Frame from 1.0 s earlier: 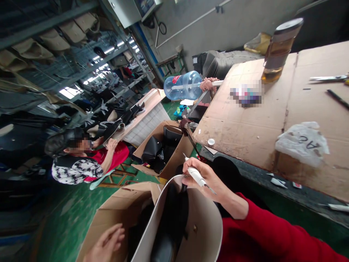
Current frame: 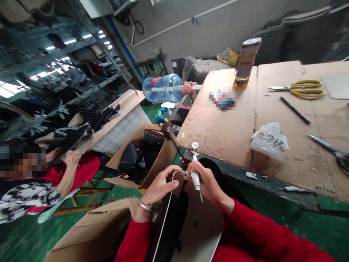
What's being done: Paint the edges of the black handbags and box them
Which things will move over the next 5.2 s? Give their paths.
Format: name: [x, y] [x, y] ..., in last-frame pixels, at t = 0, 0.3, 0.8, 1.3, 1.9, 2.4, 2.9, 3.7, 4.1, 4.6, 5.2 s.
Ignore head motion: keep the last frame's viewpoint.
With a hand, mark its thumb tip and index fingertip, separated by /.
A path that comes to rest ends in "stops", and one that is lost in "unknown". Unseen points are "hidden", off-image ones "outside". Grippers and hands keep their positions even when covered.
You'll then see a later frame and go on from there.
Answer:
black handbag with beige lining: [183, 222] [185, 219] [191, 197] [198, 183] [199, 182] [197, 183] [198, 187] [200, 186] [196, 188] stops
white edge paint applicator tube: [195, 177] [195, 174] [211, 164] [218, 143] [214, 145] [217, 144] [216, 146] [222, 142] [216, 144] [213, 145] [216, 146]
left hand: [180, 182]/[184, 172] [192, 184]/[190, 178] [189, 169]/[190, 169] [194, 155]/[194, 157] [193, 153]/[194, 154] [196, 157]/[195, 158] [197, 159]/[197, 160] [198, 159]/[196, 160] [194, 158]/[194, 157] [194, 156]/[192, 154] [192, 155]/[188, 152]
right hand: [186, 176]/[190, 175] [186, 177]/[190, 174] [200, 160]/[199, 156] [205, 143]/[207, 143] [202, 146]/[203, 145] [205, 147]/[205, 148] [205, 151]/[206, 153] [210, 144]/[210, 147] [205, 145]/[204, 145] [202, 146]/[202, 145] [205, 151]/[204, 149]

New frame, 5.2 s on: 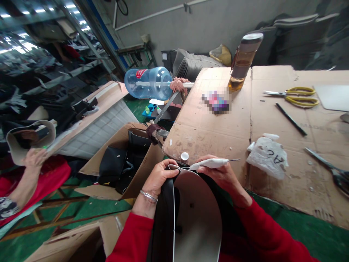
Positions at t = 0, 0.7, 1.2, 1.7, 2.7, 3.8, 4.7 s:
black handbag with beige lining: [185, 217] [187, 219] [188, 222] [177, 247] outside outside outside
white edge paint applicator tube: [211, 163] [209, 166] [214, 165] [221, 162] [179, 208] [173, 242] [180, 228]
left hand: [182, 172]/[177, 167] [183, 172]/[179, 168] [181, 175]/[177, 168] [162, 186]/[155, 175] outside outside outside
right hand: [197, 170]/[196, 166] [196, 173]/[195, 169] [199, 171]/[197, 169] [206, 164]/[204, 159] [164, 222]/[163, 205] [162, 251]/[158, 236] [169, 233]/[163, 224]

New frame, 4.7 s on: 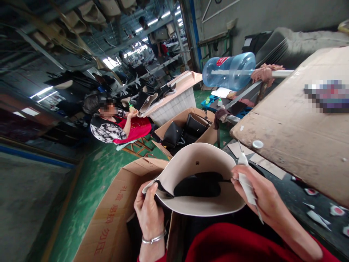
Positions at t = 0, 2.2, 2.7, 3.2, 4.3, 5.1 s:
black handbag with beige lining: [196, 182] [206, 211] [221, 218] [216, 214] [215, 205] [228, 189]
white edge paint applicator tube: [246, 183] [261, 153] [236, 161] [232, 167] [228, 158] [329, 154]
right hand: [234, 183]/[231, 174] [241, 156]/[247, 145] [224, 168]/[229, 157] [227, 175]/[226, 167] [216, 160]/[220, 157] [297, 146]/[290, 139]

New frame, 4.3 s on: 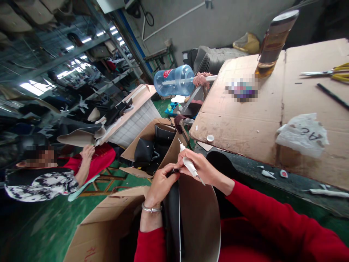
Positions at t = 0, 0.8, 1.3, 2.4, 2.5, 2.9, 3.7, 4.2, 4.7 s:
black handbag with beige lining: [190, 218] [198, 194] [207, 180] [209, 180] [209, 181] [211, 183] [208, 182] [210, 183] [210, 184]
white edge paint applicator tube: [189, 164] [247, 135] [233, 137] [239, 136] [239, 137] [238, 137] [238, 134] [232, 139] [234, 137]
left hand: [179, 174]/[183, 171] [194, 157]/[192, 158] [206, 148]/[204, 148] [211, 149]/[211, 150] [211, 150]/[211, 150] [213, 151]/[213, 151] [205, 147]/[206, 147] [205, 147]/[202, 144] [205, 147]/[199, 144]
right hand: [179, 171]/[181, 166] [229, 135]/[225, 131] [219, 138]/[220, 137] [225, 140]/[224, 141] [225, 140]/[224, 142] [225, 142]/[224, 144] [225, 136]/[224, 135] [219, 141]/[219, 139] [221, 139]/[221, 137]

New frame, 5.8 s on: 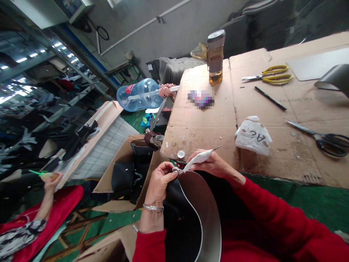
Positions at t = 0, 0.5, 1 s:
black handbag with beige lining: [192, 218] [193, 221] [190, 230]
white edge paint applicator tube: [200, 158] [201, 160] [208, 153]
left hand: [179, 171]/[174, 168] [181, 172]/[176, 170] [171, 178]/[162, 178]
right hand: [190, 169]/[188, 166] [191, 172]/[188, 169] [196, 158]/[194, 154]

